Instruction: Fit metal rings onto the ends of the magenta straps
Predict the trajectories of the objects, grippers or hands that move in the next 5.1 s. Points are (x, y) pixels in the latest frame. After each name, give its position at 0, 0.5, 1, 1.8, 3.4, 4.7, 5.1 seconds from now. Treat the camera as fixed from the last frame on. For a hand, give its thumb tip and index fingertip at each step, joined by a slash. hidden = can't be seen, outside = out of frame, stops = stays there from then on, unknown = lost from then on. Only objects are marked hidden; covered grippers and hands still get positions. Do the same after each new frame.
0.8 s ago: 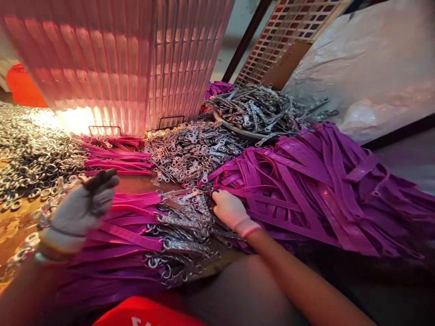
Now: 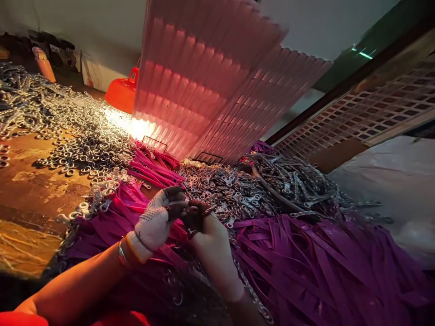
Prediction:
small black-handled pliers: (197, 220) (190, 223) (234, 219) (188, 213) hidden (195, 234) (194, 229)
left hand: (186, 207)/(180, 190) (181, 214)/(181, 202) unknown
right hand: (188, 221)/(184, 206) (190, 229)/(183, 227) (228, 210)/(225, 221) (193, 221)/(184, 219) unknown

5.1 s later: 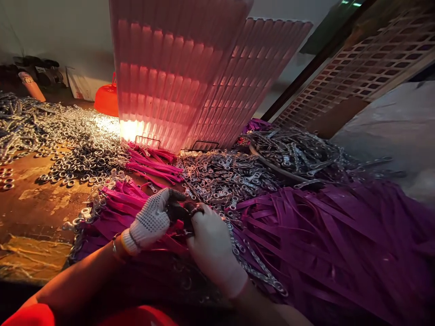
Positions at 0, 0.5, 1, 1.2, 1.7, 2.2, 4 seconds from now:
small black-handled pliers: (192, 217) (201, 203) (206, 200) (207, 199) (181, 206) (178, 215) (220, 221)
magenta strap: hidden hidden (156, 177) (159, 184) (163, 206) (161, 213) (157, 199)
left hand: (183, 208)/(185, 199) (203, 182)/(205, 177) (178, 192)/(177, 192) (177, 184)/(176, 187) (175, 206)/(169, 213) (171, 217)/(171, 223) (115, 201)/(127, 195)
right hand: (194, 228)/(187, 219) (201, 205)/(200, 207) unknown

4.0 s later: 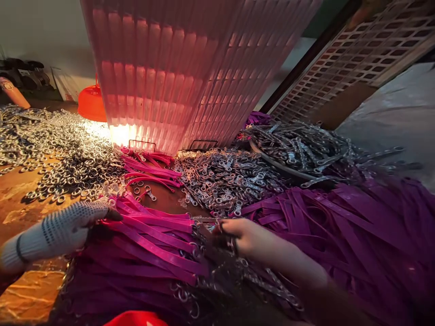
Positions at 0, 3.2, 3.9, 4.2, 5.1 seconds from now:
small black-handled pliers: (224, 235) (197, 182) (180, 201) (188, 202) (187, 193)
handful of metal rings: hidden hidden (153, 199) (160, 201) (168, 208)
right hand: (208, 224)/(208, 229) (199, 186)/(189, 182) (174, 203)/(165, 186) (180, 208)/(170, 193) (183, 198)/(178, 189)

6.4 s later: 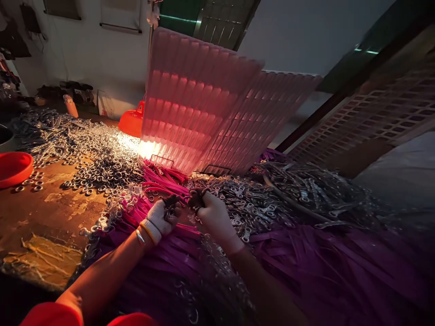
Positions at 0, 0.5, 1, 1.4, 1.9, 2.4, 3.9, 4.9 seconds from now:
small black-handled pliers: (197, 201) (216, 210) (210, 213) (224, 192) (222, 214) (202, 214) (204, 264) (276, 249)
magenta strap: hidden hidden hidden hidden (174, 189) (175, 203) (163, 222) hidden
handful of metal rings: (172, 210) (187, 209) (190, 212) (207, 183) hidden hidden hidden hidden
left hand: (178, 199)/(178, 201) (197, 204)/(193, 211) (206, 208)/(198, 215) (217, 183)/(214, 189) (190, 203)/(191, 202) (193, 204)/(186, 211) (148, 194)/(150, 191) (190, 226)/(202, 232)
right hand: (193, 204)/(187, 195) (211, 213)/(202, 202) (213, 219)/(207, 221) (220, 196)/(217, 197) (224, 216)/(219, 218) (206, 220)/(197, 217) (209, 269)/(204, 264) (272, 251)/(260, 238)

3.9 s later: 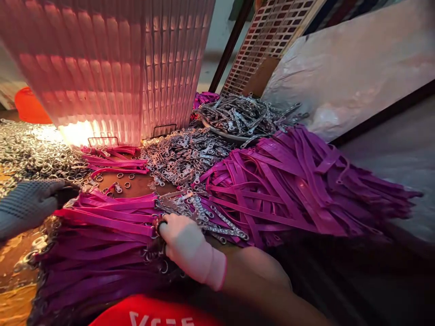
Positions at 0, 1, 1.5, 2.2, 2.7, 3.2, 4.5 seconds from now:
small black-handled pliers: (160, 230) (213, 185) (150, 196) (144, 184) (150, 175) (152, 211) (158, 184)
silver metal ring: hidden (116, 247) (121, 234) (124, 210) (128, 222) stops
left hand: (74, 199)/(76, 194) (134, 206)/(147, 206) (140, 195)/(140, 206) (138, 184)/(136, 191) (130, 172)/(127, 176) (149, 166)/(146, 168) unknown
right hand: (164, 233)/(162, 230) (210, 189)/(203, 181) (158, 199)/(151, 202) (146, 185)/(147, 190) (150, 176)/(148, 180) (160, 217)/(151, 216) (160, 188)/(151, 187)

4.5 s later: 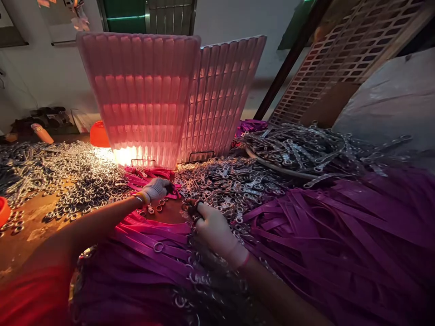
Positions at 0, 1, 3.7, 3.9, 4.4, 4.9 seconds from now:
small black-handled pliers: (194, 212) (172, 218) (182, 238) (182, 236) (212, 212) (190, 213)
magenta strap: hidden (150, 218) (157, 237) (156, 239) hidden hidden
right hand: (196, 218)/(186, 213) (178, 222)/(173, 220) (184, 239)/(181, 240) (183, 245)/(181, 245) (211, 216)/(208, 217) (194, 218)/(185, 217)

